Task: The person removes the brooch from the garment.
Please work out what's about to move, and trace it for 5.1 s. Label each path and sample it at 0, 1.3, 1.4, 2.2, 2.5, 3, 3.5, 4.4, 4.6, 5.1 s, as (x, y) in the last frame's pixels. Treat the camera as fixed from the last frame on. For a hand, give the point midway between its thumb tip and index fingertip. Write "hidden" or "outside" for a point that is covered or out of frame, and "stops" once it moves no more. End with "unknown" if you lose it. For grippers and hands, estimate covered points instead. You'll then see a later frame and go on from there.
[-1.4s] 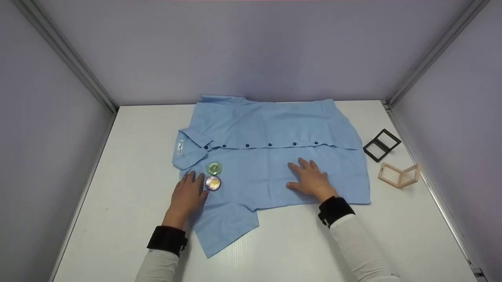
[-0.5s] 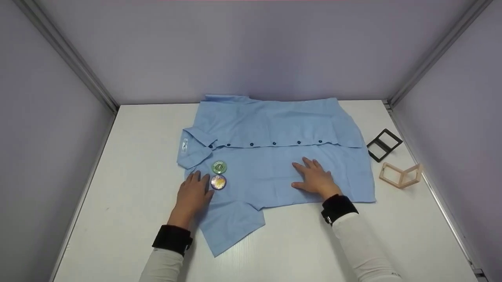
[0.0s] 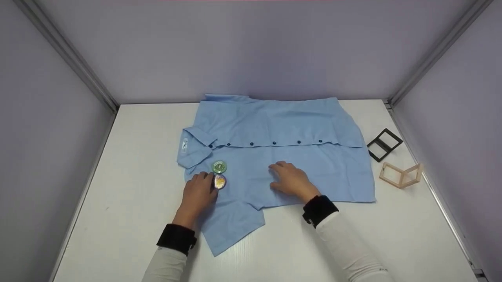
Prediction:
purple and yellow round brooch: (219, 182) hidden hidden (217, 177) (213, 177) (210, 183) stops
right hand: (269, 176) (251, 182) unknown

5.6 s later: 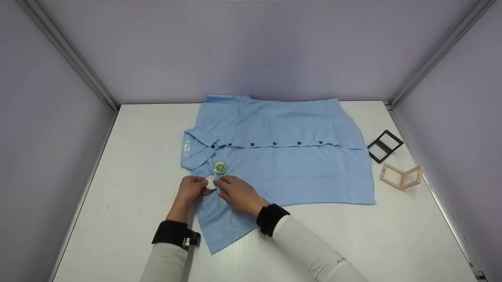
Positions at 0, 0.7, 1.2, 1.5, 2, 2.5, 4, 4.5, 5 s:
right hand: (215, 188) (215, 189) (215, 189) (215, 189) (219, 191) (222, 192) stops

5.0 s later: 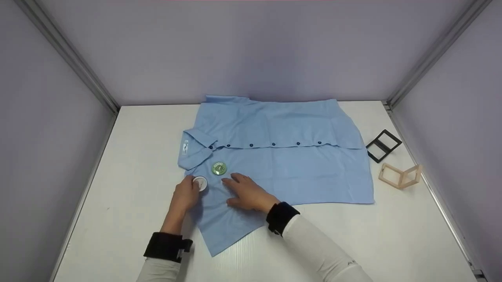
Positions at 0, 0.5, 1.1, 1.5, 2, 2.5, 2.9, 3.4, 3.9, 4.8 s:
purple and yellow round brooch: (199, 184) (211, 176) (231, 176) (235, 176) (235, 176) (236, 176) (236, 177) (236, 176) (237, 177) (250, 173)
left hand: (195, 182) (208, 174) (226, 171) (231, 171) (231, 172) (232, 173) (231, 173) (230, 172) (232, 173) (241, 180)
right hand: (224, 191) (230, 179) (234, 175) (237, 175) (237, 175) (238, 174) (238, 175) (239, 171) (241, 176) (255, 171)

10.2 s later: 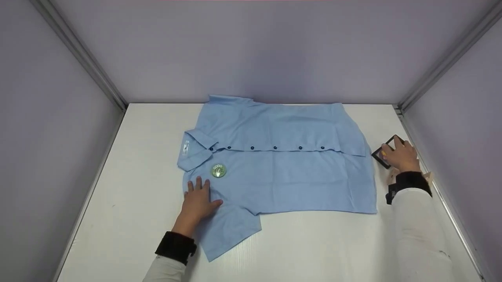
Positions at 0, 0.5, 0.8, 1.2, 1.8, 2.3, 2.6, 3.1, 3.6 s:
right hand: (390, 140) (382, 148) (375, 155) (367, 162) (367, 163) (368, 164) (376, 163) (380, 165) (366, 162)

